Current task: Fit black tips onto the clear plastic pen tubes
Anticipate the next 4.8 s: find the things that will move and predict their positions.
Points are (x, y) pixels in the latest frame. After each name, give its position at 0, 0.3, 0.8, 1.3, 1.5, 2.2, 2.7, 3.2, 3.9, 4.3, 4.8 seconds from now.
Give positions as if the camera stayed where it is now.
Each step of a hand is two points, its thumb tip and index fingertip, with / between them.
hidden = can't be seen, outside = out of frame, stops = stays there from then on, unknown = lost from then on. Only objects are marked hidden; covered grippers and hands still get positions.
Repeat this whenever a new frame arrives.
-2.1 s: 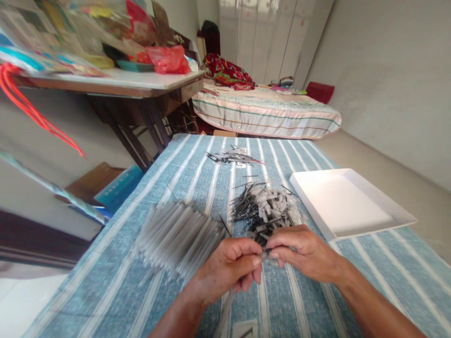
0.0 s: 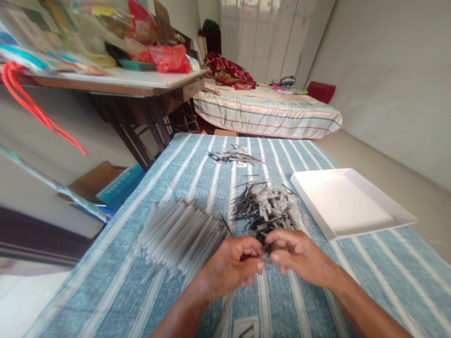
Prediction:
clear plastic pen tube: (256, 259) (256, 259) (256, 259) (257, 258) (258, 255) (247, 234) (241, 235) (247, 241) (246, 240) (243, 240) (254, 237)
left hand: (264, 267)/(264, 264) (264, 265)/(264, 262) (264, 267)/(264, 264) (264, 265)/(267, 266) (265, 259)/(266, 267) (260, 249)/(257, 252) (258, 240)/(256, 238) (263, 244)/(261, 243) (258, 240)/(256, 243) (257, 241)/(254, 242) (267, 243)/(263, 238)
right hand: (267, 253)/(268, 256) (267, 251)/(272, 259) (270, 244)/(278, 264) (267, 251)/(276, 266) (267, 247)/(276, 263) (309, 222)/(312, 233) (296, 255)/(298, 258) (286, 259)/(289, 270) (279, 261)/(278, 271) (275, 260)/(272, 271) (284, 252)/(278, 257)

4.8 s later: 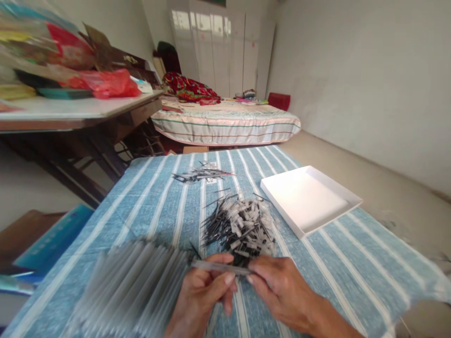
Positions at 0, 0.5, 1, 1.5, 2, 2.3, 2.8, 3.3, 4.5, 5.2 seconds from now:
clear plastic pen tube: (222, 268) (298, 220) hidden hidden hidden hidden hidden hidden hidden hidden
clear plastic pen tube: hidden hidden hidden hidden (224, 288) (209, 314) (192, 323) (188, 333) (198, 294) (207, 285)
left hand: (234, 272)/(232, 265) (225, 285)/(223, 296) (220, 296)/(216, 311) (215, 316)/(212, 326) (227, 300)/(224, 314) (226, 274)/(228, 294) (222, 271)/(222, 285) (225, 278)/(224, 296) (214, 270)/(219, 269) (219, 272)/(225, 257)
right hand: (254, 275)/(251, 282) (299, 219)/(303, 226) (297, 226)/(298, 224) (279, 234)/(280, 241) (251, 269)/(252, 277) (249, 270)/(249, 276) (243, 264)/(239, 266) (237, 254)/(237, 256) (264, 276)/(263, 278) (270, 243)/(270, 247)

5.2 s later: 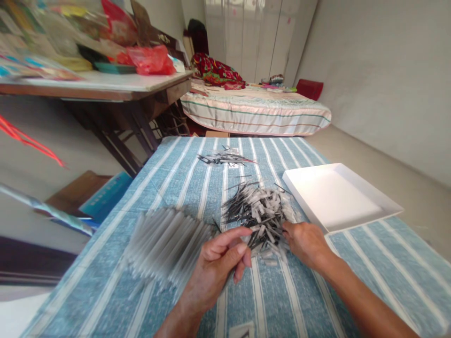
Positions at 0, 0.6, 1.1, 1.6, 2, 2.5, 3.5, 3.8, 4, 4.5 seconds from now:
clear plastic pen tube: (237, 253) (243, 257) (248, 259) (249, 261) (250, 262) (253, 265) stops
black pen tip: hidden (269, 243) (267, 246) (265, 248) (265, 251) (263, 256) (267, 257) stops
left hand: (245, 245)/(250, 234) (252, 253)/(258, 238) (257, 258)/(263, 247) (259, 262)/(267, 254) (261, 261)/(268, 257) (262, 268)/(265, 276) (262, 272)/(263, 274) stops
right hand: (290, 231)/(289, 235) (267, 249)/(271, 246) (273, 248)/(264, 245) (271, 251)/(263, 248) (270, 254)/(262, 256) (267, 259)/(261, 264) (268, 263)/(267, 261) (266, 259)/(274, 271) (266, 259)/(278, 275) (266, 263)/(272, 269)

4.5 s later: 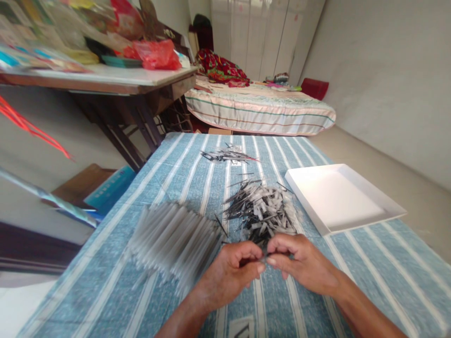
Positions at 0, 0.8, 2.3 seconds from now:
clear plastic pen tube: (254, 261) (256, 259) (237, 232)
left hand: (263, 269)/(263, 271) (262, 262)/(261, 270) (244, 227)/(241, 221)
right hand: (267, 258)/(272, 264) (267, 246)/(275, 268) (300, 241)/(295, 238)

